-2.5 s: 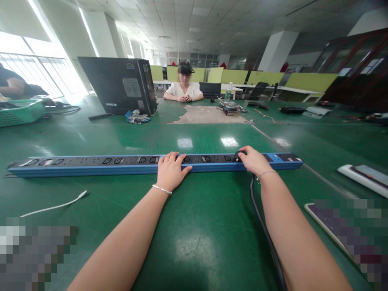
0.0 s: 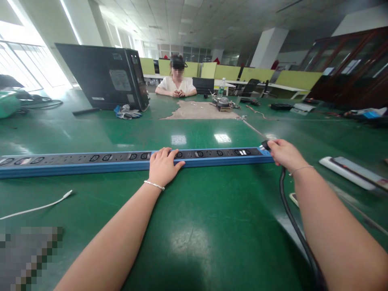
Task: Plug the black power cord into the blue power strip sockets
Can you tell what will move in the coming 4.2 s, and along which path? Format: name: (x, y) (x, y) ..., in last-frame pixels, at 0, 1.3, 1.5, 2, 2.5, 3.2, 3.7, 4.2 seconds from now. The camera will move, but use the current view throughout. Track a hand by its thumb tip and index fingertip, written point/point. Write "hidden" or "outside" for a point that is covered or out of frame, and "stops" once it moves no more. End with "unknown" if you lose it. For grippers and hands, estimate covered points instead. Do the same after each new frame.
black power cord with plug: (266, 145) (259, 148) (258, 149) (258, 150) (258, 151) (258, 149) (259, 151) (279, 137)
right hand: (268, 143)/(266, 147) (257, 146)/(261, 147) (256, 146)/(260, 147) (255, 148)/(259, 149) (257, 148)/(262, 151) (256, 147)/(260, 150) (256, 148)/(260, 151) (281, 135)/(281, 142)

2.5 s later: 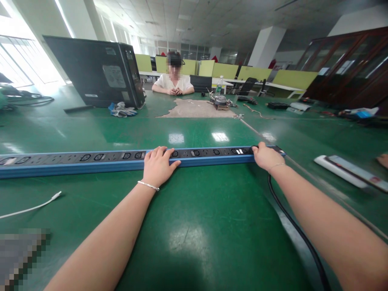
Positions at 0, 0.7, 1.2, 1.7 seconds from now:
black power cord with plug: (255, 150) (255, 148) (256, 150) (276, 136)
right hand: (254, 147)/(259, 150) (254, 146)/(257, 149) (253, 147)/(257, 150) (278, 134)/(278, 141)

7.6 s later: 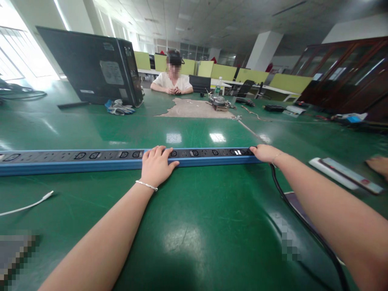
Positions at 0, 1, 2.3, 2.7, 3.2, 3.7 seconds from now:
black power cord with plug: (252, 150) (252, 151) (253, 150) (253, 148) (250, 146) (227, 149)
right hand: (249, 148)/(255, 153) (249, 148)/(255, 153) (250, 148)/(255, 154) (253, 146)/(259, 153) (250, 143)/(255, 154) (227, 145)/(233, 157)

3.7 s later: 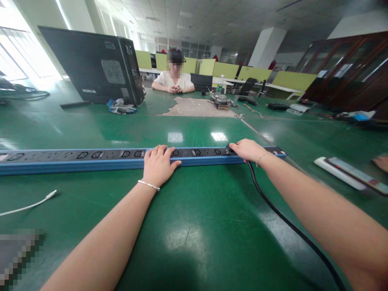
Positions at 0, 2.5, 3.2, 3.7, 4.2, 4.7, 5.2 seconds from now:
black power cord with plug: (230, 148) (228, 150) (228, 150) (210, 149) (190, 148) (189, 149) (187, 150)

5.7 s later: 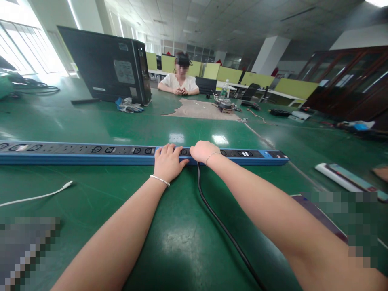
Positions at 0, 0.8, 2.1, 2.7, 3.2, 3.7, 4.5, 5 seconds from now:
black power cord with plug: (193, 151) (195, 151) (197, 151) (199, 151) (197, 151) (181, 126) (158, 145) (160, 147)
left hand: (187, 160)/(182, 148) (188, 159)/(182, 147) (199, 149)/(193, 151) (201, 149)/(194, 151) (199, 149)/(194, 151) (186, 125)/(177, 123) (162, 143)/(155, 144) (164, 146)/(157, 145)
right hand: (191, 149)/(196, 152) (205, 145)/(204, 154) (210, 152)/(206, 148) stops

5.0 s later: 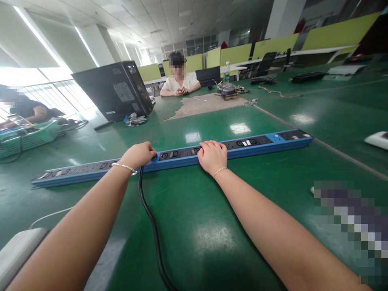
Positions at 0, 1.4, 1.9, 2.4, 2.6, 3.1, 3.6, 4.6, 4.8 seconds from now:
black power cord with plug: (152, 154) (153, 155) (152, 155) (111, 143) (112, 154) (119, 159) stops
left hand: (155, 152)/(150, 153) (155, 154)/(151, 154) (156, 155)/(150, 155) (110, 141)/(107, 141) (113, 154)/(110, 155) (121, 157)/(117, 158) (122, 158)/(118, 159) stops

